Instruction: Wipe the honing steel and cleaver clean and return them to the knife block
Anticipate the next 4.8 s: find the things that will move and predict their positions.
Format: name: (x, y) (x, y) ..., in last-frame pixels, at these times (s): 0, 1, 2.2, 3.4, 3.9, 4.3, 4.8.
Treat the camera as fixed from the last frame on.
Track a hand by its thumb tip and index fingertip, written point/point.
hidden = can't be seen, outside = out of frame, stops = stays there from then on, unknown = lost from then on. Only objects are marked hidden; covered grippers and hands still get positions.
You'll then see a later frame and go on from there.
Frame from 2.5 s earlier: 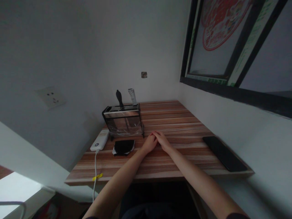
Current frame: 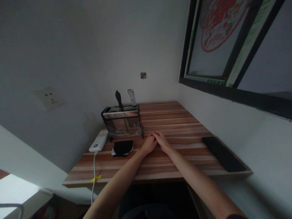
left hand: (160, 139)/(160, 138) (160, 140)/(160, 138) (158, 139)/(160, 139) (157, 139)/(160, 139) (157, 140)/(160, 140) (157, 141)/(161, 141) (123, 125)/(126, 126)
right hand: (153, 133)/(151, 136) (153, 133)/(151, 136) (153, 134)/(151, 136) (153, 134)/(150, 136) (152, 133)/(150, 136) (152, 133)/(151, 136) (151, 124)/(150, 127)

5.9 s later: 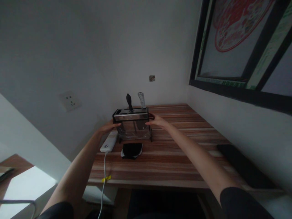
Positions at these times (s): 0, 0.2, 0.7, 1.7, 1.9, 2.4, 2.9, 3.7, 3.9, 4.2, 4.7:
metal knife block with black frame: (132, 124) (132, 124) (143, 121) (165, 125) stops
black and white cloth: (132, 150) (132, 150) (132, 150) (132, 150) (132, 150) (132, 150) (132, 150) (132, 151) (131, 151) (131, 151) (142, 157)
honing steel with black handle: (130, 108) (130, 108) (142, 104) (164, 107) stops
left hand: (121, 124)/(123, 117) (122, 123)/(124, 116) (131, 120)/(131, 113) (152, 124)/(149, 115) (151, 125)/(148, 116) (152, 125)/(148, 115) (151, 126)/(149, 116) (131, 145)/(132, 142) (129, 147)/(131, 143) (129, 149)/(131, 144) (139, 153)/(140, 150)
right hand: (146, 124)/(145, 114) (146, 124)/(145, 114) (157, 120)/(155, 112) (181, 125)/(177, 115) (181, 126)/(177, 116) (181, 127)/(177, 117) (182, 126)/(178, 117) (145, 151)/(142, 149) (141, 146)/(138, 146) (142, 146)/(139, 146) (151, 152)/(148, 149)

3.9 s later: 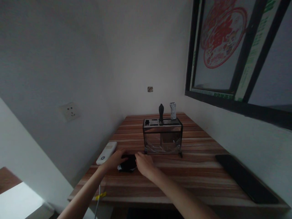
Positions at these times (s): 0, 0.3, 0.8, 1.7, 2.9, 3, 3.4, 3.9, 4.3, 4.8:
black and white cloth: (128, 163) (128, 163) (139, 169) (168, 171) stops
left hand: (126, 159)/(128, 154) (126, 161)/(128, 156) (136, 165)/(138, 162) (159, 166)/(163, 165) (161, 158)/(168, 158) (166, 147)/(171, 146) (166, 122)/(169, 123) (165, 118)/(165, 119) (162, 117)/(161, 118) (161, 117)/(158, 119)
right hand: (138, 158)/(135, 158) (140, 157)/(136, 158) (148, 164)/(146, 161) (172, 161)/(172, 160) (177, 161)/(174, 162) stops

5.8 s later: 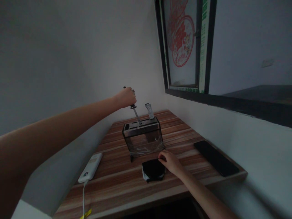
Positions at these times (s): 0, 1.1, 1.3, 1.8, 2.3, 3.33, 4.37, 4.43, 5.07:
black and white cloth: (154, 170) (154, 170) (154, 170) (154, 171) (148, 173) (146, 175) stops
honing steel with black handle: (135, 111) (133, 113) (143, 139) (144, 163) (150, 163) (147, 166) (144, 165) (145, 166) (154, 166)
left hand: (131, 100)/(128, 104) (117, 114)/(118, 113) (124, 146)/(127, 144) (155, 192)/(154, 197) (154, 194)/(154, 202) (151, 196)/(150, 212) (149, 195)/(149, 208) (150, 196)/(150, 209) (155, 200)/(154, 207)
right hand: (161, 159)/(159, 160) (161, 160)/(159, 159) (160, 161)/(159, 159) (158, 168)/(160, 163) (153, 165)/(155, 162) (154, 180)/(151, 171) unknown

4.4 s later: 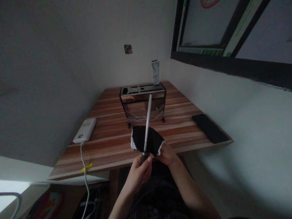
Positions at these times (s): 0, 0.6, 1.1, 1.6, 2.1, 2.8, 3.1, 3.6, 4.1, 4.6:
honing steel with black handle: (147, 132) (155, 132) (145, 132) (153, 132) (153, 134) (150, 133) (153, 134) (156, 135) (158, 135) (152, 135)
left hand: (151, 156)/(149, 164) (155, 159)/(152, 162) (149, 155)/(147, 165) (156, 160)/(150, 165) (157, 163)/(150, 167) (152, 159)/(149, 165) (154, 160)/(150, 165) (155, 163)/(155, 164) stops
right hand: (154, 143)/(151, 145) (146, 147)/(143, 144) (161, 142)/(142, 145) (148, 146)/(147, 143) (144, 151)/(141, 145) (143, 151)/(140, 145) (143, 151)/(143, 145) (148, 148)/(145, 144) (150, 145)/(148, 143) (148, 149)/(147, 141)

